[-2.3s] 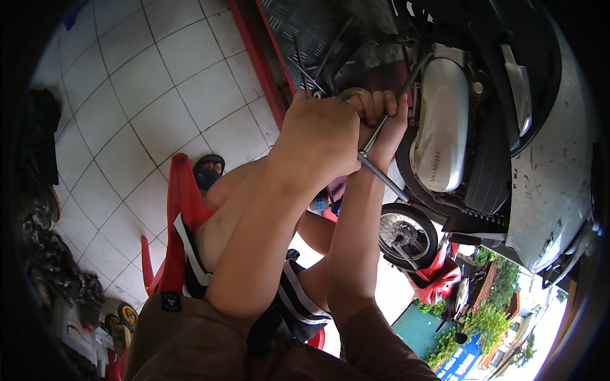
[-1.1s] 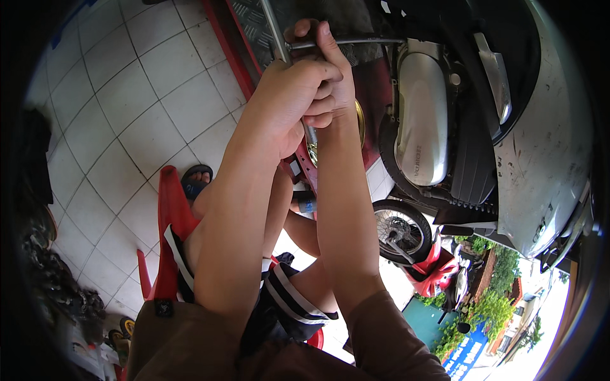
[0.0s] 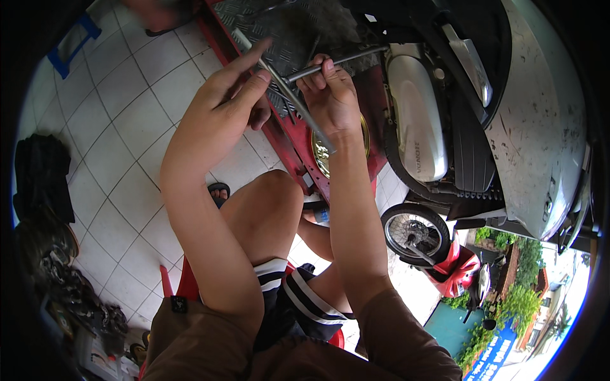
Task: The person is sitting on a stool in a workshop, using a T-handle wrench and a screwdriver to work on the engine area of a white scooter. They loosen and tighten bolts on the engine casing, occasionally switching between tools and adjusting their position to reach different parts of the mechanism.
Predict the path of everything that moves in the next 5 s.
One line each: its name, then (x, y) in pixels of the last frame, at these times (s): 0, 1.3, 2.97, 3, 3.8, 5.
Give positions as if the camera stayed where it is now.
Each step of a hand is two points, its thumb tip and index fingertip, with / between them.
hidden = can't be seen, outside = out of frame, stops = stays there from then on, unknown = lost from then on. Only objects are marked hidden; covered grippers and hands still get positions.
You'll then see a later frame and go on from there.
left hand: (283, 93)/(282, 63) (282, 96)/(279, 112) (314, 97)/(299, 112) (316, 92)/(300, 110) (237, 36)/(278, 70) (283, 79)/(275, 107)
right hand: (329, 58)/(317, 64) (345, 56)/(333, 61) (350, 54)/(340, 61) (345, 55)/(335, 62) (335, 52)/(317, 53) (383, 51)/(371, 41)

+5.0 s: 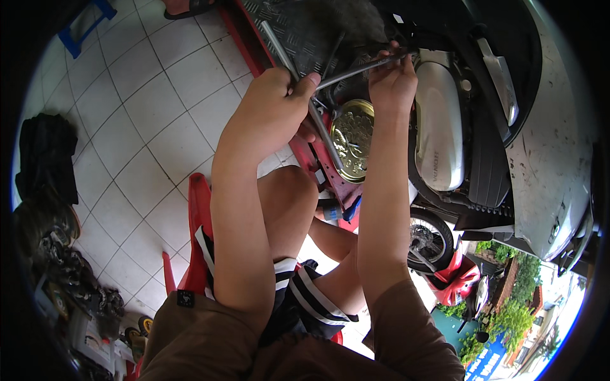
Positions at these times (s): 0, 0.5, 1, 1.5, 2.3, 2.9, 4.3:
metal T-handle wrench: (338, 77) (318, 83) (302, 137) (300, 146) (428, 236) (416, 230) (392, 226)
left hand: (314, 75)/(302, 103) (284, 85)/(271, 104) (295, 125)/(272, 130) (302, 131)/(278, 128) (448, 264)/(444, 253) (373, 272)/(371, 264) (342, 266)/(347, 247)
right hand: (413, 56)/(401, 44) (411, 55)/(406, 48) (344, 137)/(341, 132) (341, 152)/(334, 147) (428, 221)/(422, 214) (405, 219)/(399, 231) (375, 217)/(372, 216)

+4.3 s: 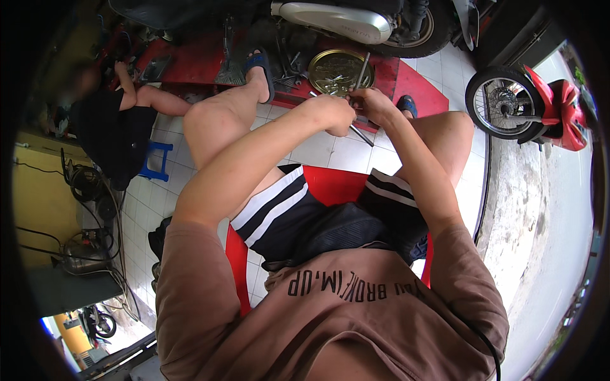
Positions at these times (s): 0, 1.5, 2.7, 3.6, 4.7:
metal T-handle wrench: (358, 84) (362, 79) (366, 79) (347, 100) (338, 90)
left hand: (342, 132)/(344, 122) (337, 129)/(337, 130) (339, 127)/(340, 129) (333, 136)/(330, 138) (339, 119)/(336, 117)
right hand: (350, 92)/(348, 93) (359, 86)/(355, 93) (364, 85)/(361, 90) (338, 113)/(343, 121) (338, 102)/(334, 105)

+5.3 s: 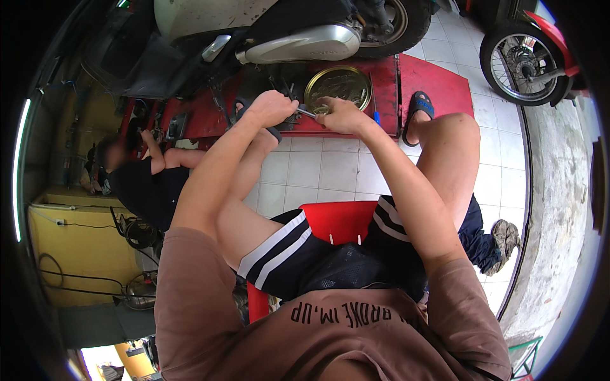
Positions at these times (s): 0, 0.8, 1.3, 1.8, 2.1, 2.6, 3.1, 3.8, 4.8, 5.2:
metal T-handle wrench: (305, 112) (313, 97) (313, 107) stops
blue-handled screwdriver: (376, 114) (376, 114) (376, 114) (372, 109) (354, 82) (390, 87) (389, 82) (387, 81) (361, 71) (363, 70)
left hand: (286, 110)/(285, 107) (306, 102)/(303, 101) (376, 115)/(358, 120) (379, 117)/(367, 111) (352, 108)/(343, 101) (361, 119)/(349, 108) (363, 133)/(350, 121) (358, 132)/(345, 122) (375, 110)/(358, 107) (374, 88)/(366, 111)
right hand: (317, 117)/(319, 104) (332, 160)/(330, 161) (328, 171)/(334, 168) (369, 89)/(389, 101) (349, 80)/(348, 93) (386, 81)/(381, 90) (385, 79)/(382, 86) (383, 79)/(381, 86) (368, 65)/(356, 71) (373, 60)/(353, 65)

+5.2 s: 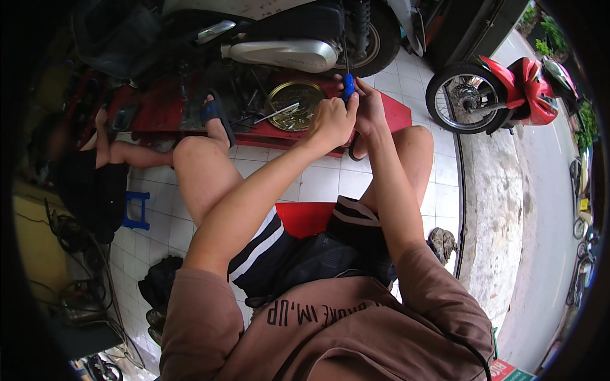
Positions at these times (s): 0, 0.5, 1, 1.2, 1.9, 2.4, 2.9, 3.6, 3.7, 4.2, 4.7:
blue-handled screwdriver: (348, 83) (346, 84) (341, 89) (339, 82) (335, 80) (337, 85) (338, 82) (342, 93) stops
left hand: (358, 98)/(343, 117) (351, 110)/(333, 106) (348, 106)/(328, 91) (347, 103)/(328, 94) (337, 90)/(321, 103) (345, 99)/(321, 110) (343, 94)/(326, 112) (351, 117)/(331, 124) stops
right hand: (356, 77)/(339, 78) (354, 74)/(338, 77) (341, 76)/(331, 82) (347, 74)/(333, 75) (342, 75)/(330, 77) (343, 78)/(331, 80) (344, 72)/(334, 80) (346, 80)/(337, 90) stops

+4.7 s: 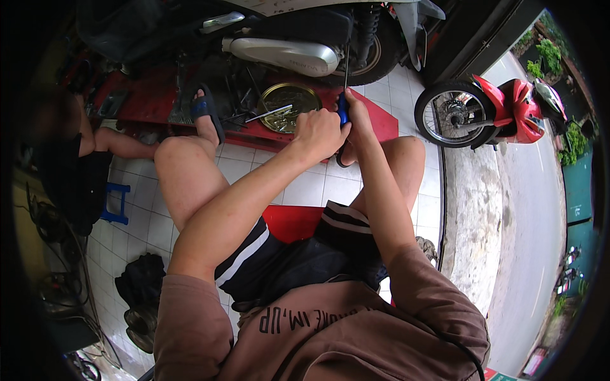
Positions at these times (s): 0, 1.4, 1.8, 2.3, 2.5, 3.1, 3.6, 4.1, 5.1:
left hand: (348, 127)/(329, 129) (347, 117)/(326, 121) (345, 122)/(333, 111) (349, 116)/(332, 108) (349, 119)/(332, 112) (351, 116)/(333, 106) (350, 113)/(332, 112) (346, 118)/(333, 107) (349, 116)/(332, 105)

